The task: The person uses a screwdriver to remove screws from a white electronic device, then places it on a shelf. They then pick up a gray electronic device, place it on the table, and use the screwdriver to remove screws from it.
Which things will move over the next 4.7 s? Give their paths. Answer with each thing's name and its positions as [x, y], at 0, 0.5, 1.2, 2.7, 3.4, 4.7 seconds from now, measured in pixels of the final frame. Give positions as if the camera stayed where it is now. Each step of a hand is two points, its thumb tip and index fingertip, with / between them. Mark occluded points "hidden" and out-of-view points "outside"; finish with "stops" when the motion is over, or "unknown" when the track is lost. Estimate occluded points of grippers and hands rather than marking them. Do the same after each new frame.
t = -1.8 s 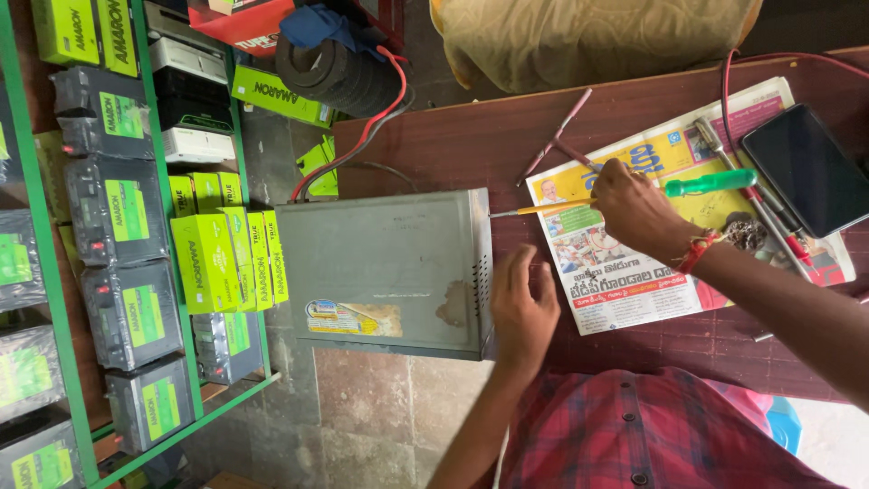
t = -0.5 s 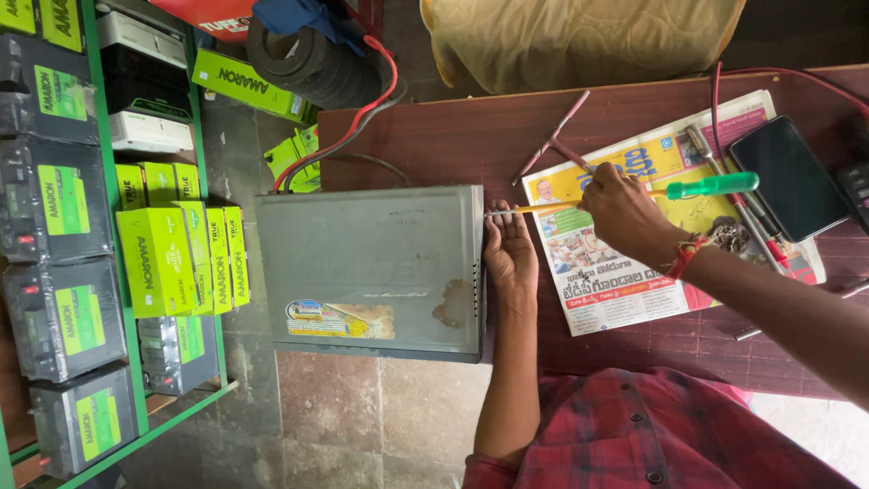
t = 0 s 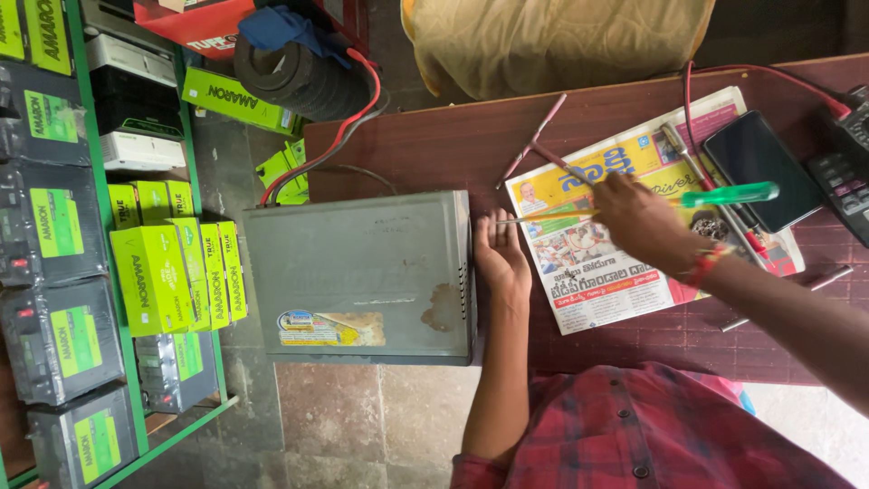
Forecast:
screwdriver with green handle and yellow shaft: [641, 205] [709, 191] [604, 187] [602, 166] [612, 172] [619, 173]
left hand: [485, 224]/[491, 218] [566, 260]/[563, 245] [477, 208]/[472, 207] [489, 193]/[483, 181] [487, 202]/[465, 181] [474, 201]/[469, 188]
right hand: [594, 221]/[602, 208] [665, 195]/[678, 183] [569, 198]/[566, 188] [581, 184]/[574, 172] [578, 187]/[584, 171] [584, 189]/[588, 175]

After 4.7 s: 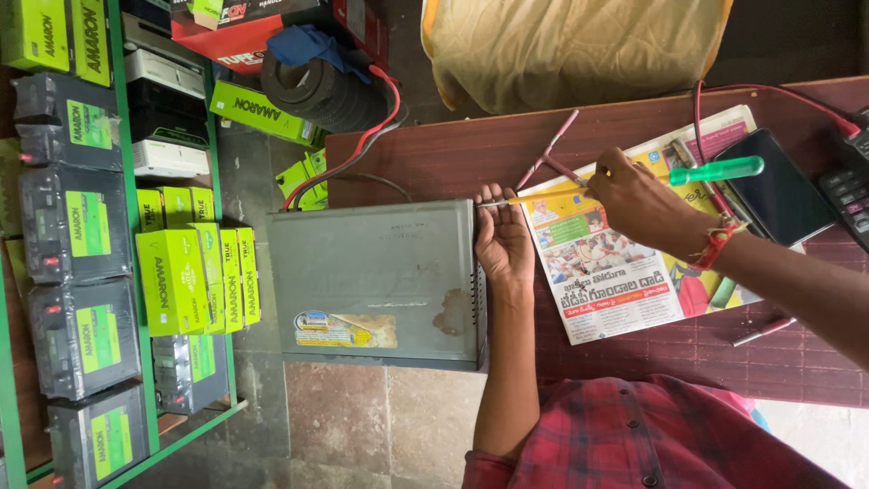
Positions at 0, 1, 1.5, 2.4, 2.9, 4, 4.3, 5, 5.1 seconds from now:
screwdriver with green handle and yellow shaft: [622, 185] [752, 293] [613, 358] [603, 314] [611, 312] [613, 309] [608, 312] [610, 330] [610, 327]
left hand: [481, 210]/[477, 197] [564, 287]/[564, 275] [501, 337]/[498, 322] [485, 341]/[485, 330] [483, 342]/[484, 332] [512, 333]/[504, 321] [514, 325]/[511, 323] [482, 351]/[480, 334] [481, 350]/[480, 334]
right hand: [589, 200]/[593, 186] [709, 291]/[714, 282] [595, 359]/[589, 348] [576, 328]/[581, 329] [594, 330]/[574, 317] [598, 319]/[590, 310] [585, 327]/[591, 310] [586, 337]/[584, 325] [587, 336]/[593, 318]

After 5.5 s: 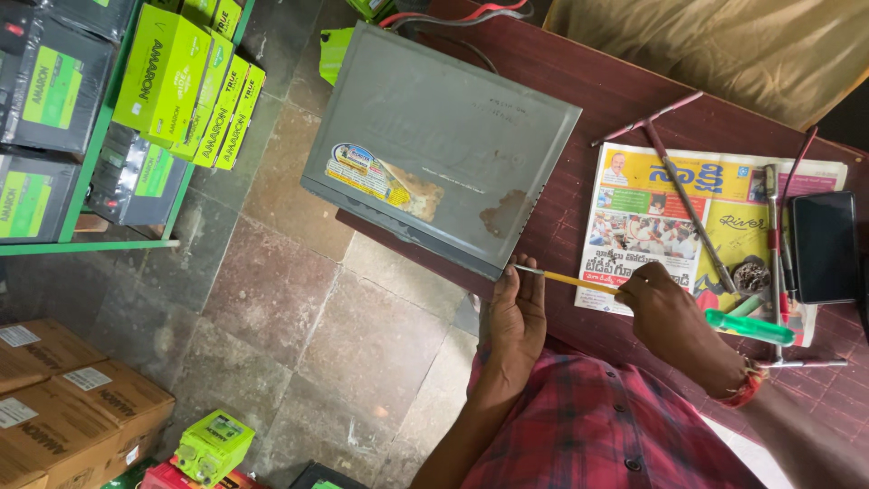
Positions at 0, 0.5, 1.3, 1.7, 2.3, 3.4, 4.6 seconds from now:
screwdriver with green handle and yellow shaft: [649, 299] [724, 332] [755, 307] [732, 325] outside [338, 22] [345, 29]
left hand: [510, 270]/[512, 259] [561, 269]/[564, 264] [572, 189]/[569, 175] [326, 104]/[316, 88] [279, 67]/[277, 50] [303, 9]/[318, 7] [316, 19]/[327, 15]
right hand: [618, 300]/[621, 291] [688, 322]/[706, 316] [757, 302]/[760, 282] [738, 202]/[733, 196] outside [344, 34]/[353, 37] [349, 36]/[362, 44]

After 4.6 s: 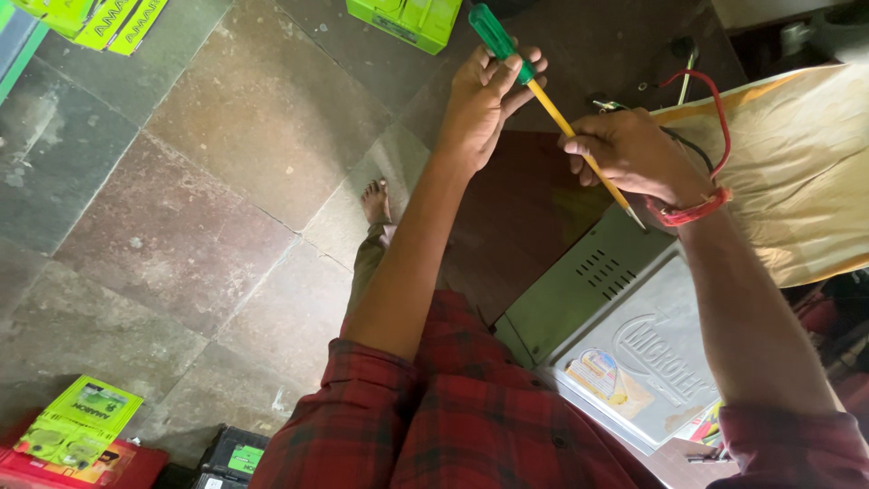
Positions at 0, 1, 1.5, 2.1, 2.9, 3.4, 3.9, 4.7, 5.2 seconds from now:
screwdriver with green handle and yellow shaft: [555, 114] [553, 107] [552, 109] [556, 117] [586, 103] [583, 95] [582, 91] [618, 84] [622, 86]
left hand: [515, 57]/[518, 42] [502, 42]/[512, 5] [502, 44]/[509, 5] [490, 49]/outside [558, 26]/[557, 5] [602, 45]/[585, 51] [614, 101]/[599, 101] [641, 232]/[642, 215] [642, 234]/[651, 208]
right hand: [567, 144]/[568, 155] [570, 133]/[558, 145] [567, 136]/[557, 147] [578, 143]/[567, 164] [604, 157]/[602, 147] [604, 164]/[611, 153] [610, 171]/[618, 163] [629, 165]/[629, 146] [627, 174]/[637, 156]

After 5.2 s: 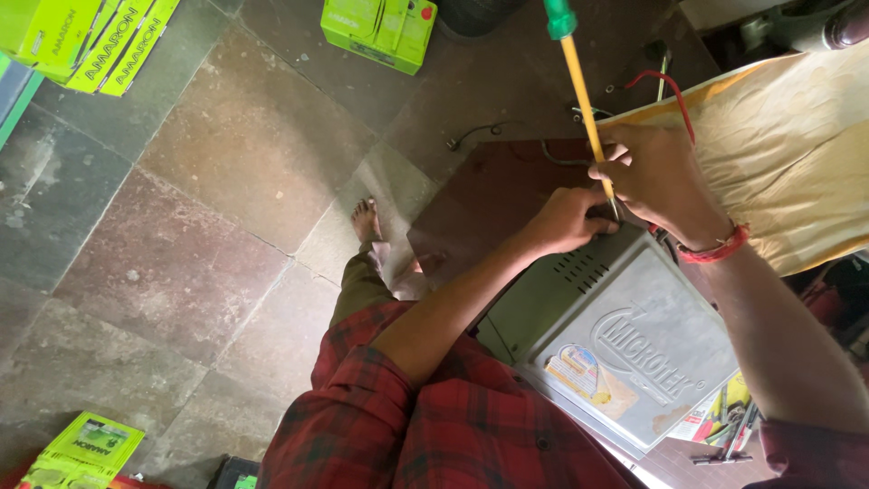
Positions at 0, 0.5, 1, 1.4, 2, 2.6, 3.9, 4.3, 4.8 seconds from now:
screwdriver with green handle and yellow shaft: [580, 88] [577, 92] [628, 64] [542, 98] [513, 112] [511, 114] [503, 126] [499, 124] [494, 130]
left hand: [614, 230]/[620, 204] [615, 231]/[622, 209] [557, 185]/[563, 200] [476, 89]/[500, 89] [479, 63]/[482, 40] [480, 65]/[482, 44] [475, 69]/[473, 69] [472, 68]/[477, 75] [471, 72]/[470, 88]
right hand: [591, 171]/[600, 154] [589, 171]/[599, 156] [601, 148]/[602, 146] [549, 178]/[555, 169] [535, 184]/[539, 174] [535, 185]/[538, 175] [534, 199]/[542, 187] [539, 203]/[548, 191] [530, 206]/[548, 193]

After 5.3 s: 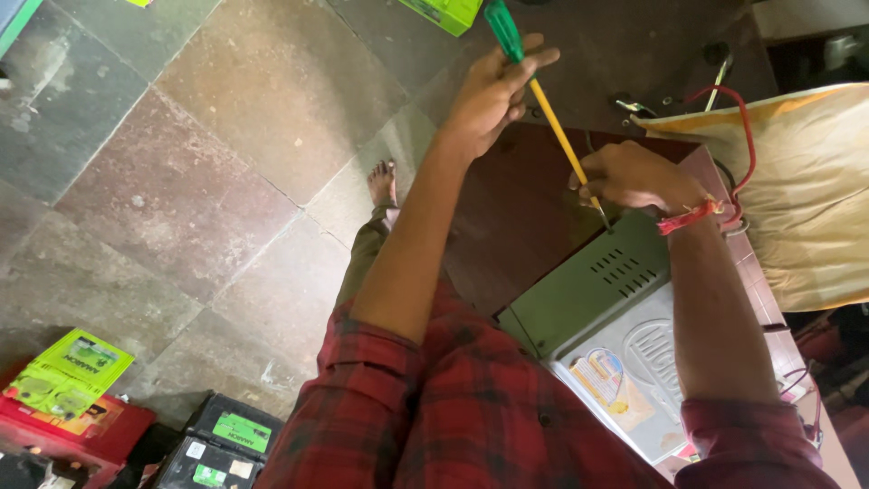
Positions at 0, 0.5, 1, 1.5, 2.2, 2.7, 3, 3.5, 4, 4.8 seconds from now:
screwdriver with green handle and yellow shaft: [547, 110] [549, 116] [542, 124] [546, 110] [549, 119] [556, 114] [566, 110] [565, 110] [659, 75] [523, 169]
left hand: [542, 58]/[537, 52] [561, 107]/[550, 101] [579, 155]/[570, 152] [600, 203]/[613, 210] [612, 228]/[619, 223] [615, 231]/[619, 221] [614, 231]/[616, 219] [614, 230]/[618, 215] [615, 219]/[619, 208] [480, 177]/[514, 184]
right hand: [583, 194]/[578, 188] [578, 195]/[585, 174] [575, 201]/[580, 181] [586, 187]/[580, 175] [584, 191]/[585, 175] [593, 187]/[587, 167] [589, 190]/[600, 177] [595, 187]/[593, 175] [626, 168]/[625, 151] [534, 263]/[530, 242]

